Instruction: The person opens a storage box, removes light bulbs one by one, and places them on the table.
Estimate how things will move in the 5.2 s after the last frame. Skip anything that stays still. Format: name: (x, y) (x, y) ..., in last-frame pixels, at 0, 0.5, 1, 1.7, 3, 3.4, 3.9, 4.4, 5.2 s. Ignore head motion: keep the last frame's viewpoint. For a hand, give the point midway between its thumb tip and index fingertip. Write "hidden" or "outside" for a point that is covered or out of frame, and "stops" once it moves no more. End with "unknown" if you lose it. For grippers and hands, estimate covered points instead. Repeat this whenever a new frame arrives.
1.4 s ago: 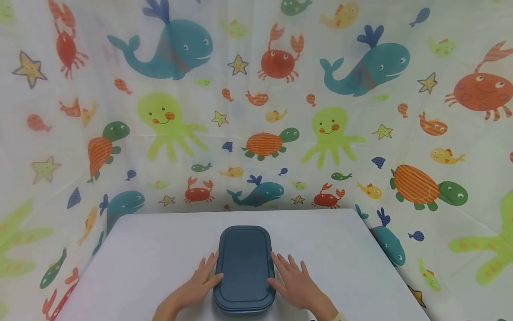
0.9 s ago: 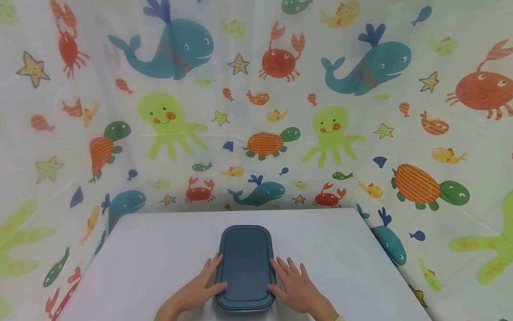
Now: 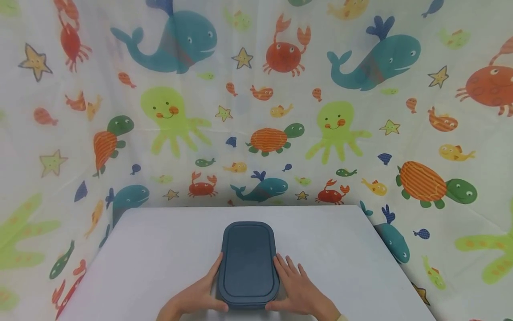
dark blue box lid: (248, 262) (248, 261) (248, 256) (224, 255) (180, 265) (177, 266) (175, 268) (176, 271) (175, 273)
left hand: (221, 276) (221, 276) (220, 271) (197, 274) (152, 292) (149, 295) (147, 297) (149, 300) (148, 303)

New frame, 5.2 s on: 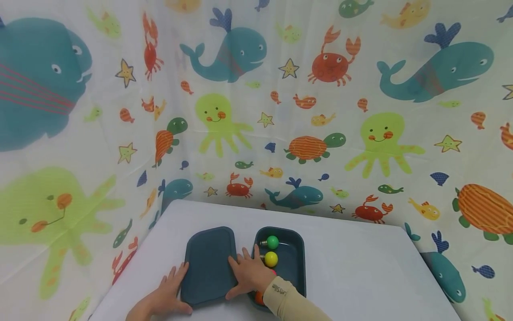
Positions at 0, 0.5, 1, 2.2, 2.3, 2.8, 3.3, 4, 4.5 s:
left hand: (185, 288) (188, 282) (209, 273) (250, 274) stops
right hand: (223, 280) (222, 281) (228, 270) (267, 250) (269, 251) (274, 244) (273, 243) stops

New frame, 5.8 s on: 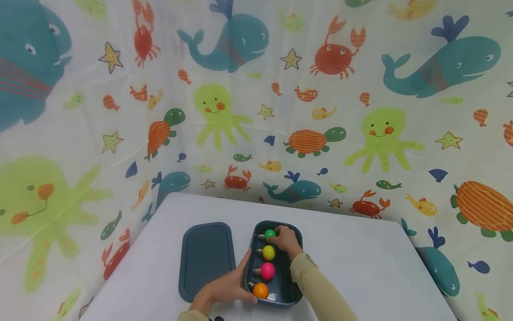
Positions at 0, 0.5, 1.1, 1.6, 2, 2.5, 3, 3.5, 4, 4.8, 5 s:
green light bulb: (269, 235) (271, 234) (277, 231) (286, 226) (299, 224) (313, 225) (323, 227) (327, 230) (329, 236) (330, 242) (330, 243)
right hand: (268, 236) (269, 235) (274, 232) (284, 227) (297, 224) (311, 225) (322, 228) (326, 232) (329, 238) (330, 243) (330, 243)

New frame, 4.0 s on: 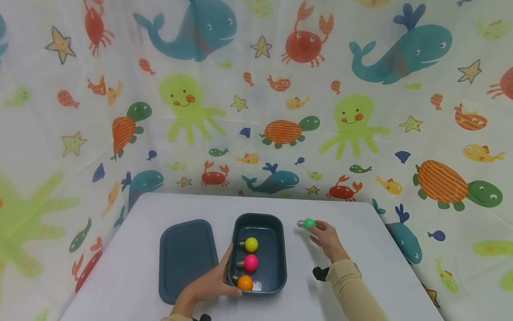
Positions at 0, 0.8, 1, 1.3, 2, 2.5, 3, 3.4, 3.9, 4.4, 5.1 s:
right hand: (308, 225) (309, 230) (309, 230) (312, 231) (315, 229) (308, 217) (298, 213) (289, 212) (279, 213) (272, 216) (260, 225)

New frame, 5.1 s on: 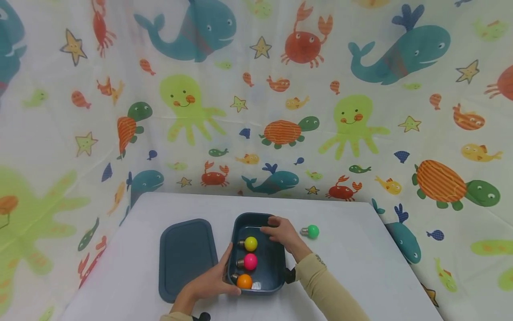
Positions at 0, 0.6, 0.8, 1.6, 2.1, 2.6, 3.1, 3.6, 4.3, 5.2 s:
yellow light bulb: (249, 243) (249, 243) (249, 243) (250, 244) (250, 244) (249, 245) (250, 243) (259, 232) (277, 225) (302, 227)
right hand: (260, 225) (254, 230) (253, 233) (249, 241) (247, 244) (246, 244) (247, 242) (257, 231) (274, 224) (300, 225)

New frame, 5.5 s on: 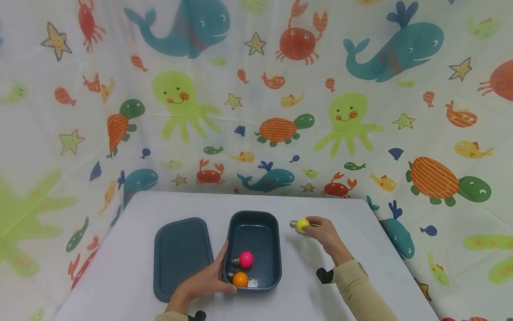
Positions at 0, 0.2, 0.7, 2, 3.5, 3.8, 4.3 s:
yellow light bulb: (301, 226) (304, 228) (308, 236) (309, 241) stops
right hand: (300, 224) (303, 227) (309, 235) (309, 240) (301, 219) (295, 217) (287, 215)

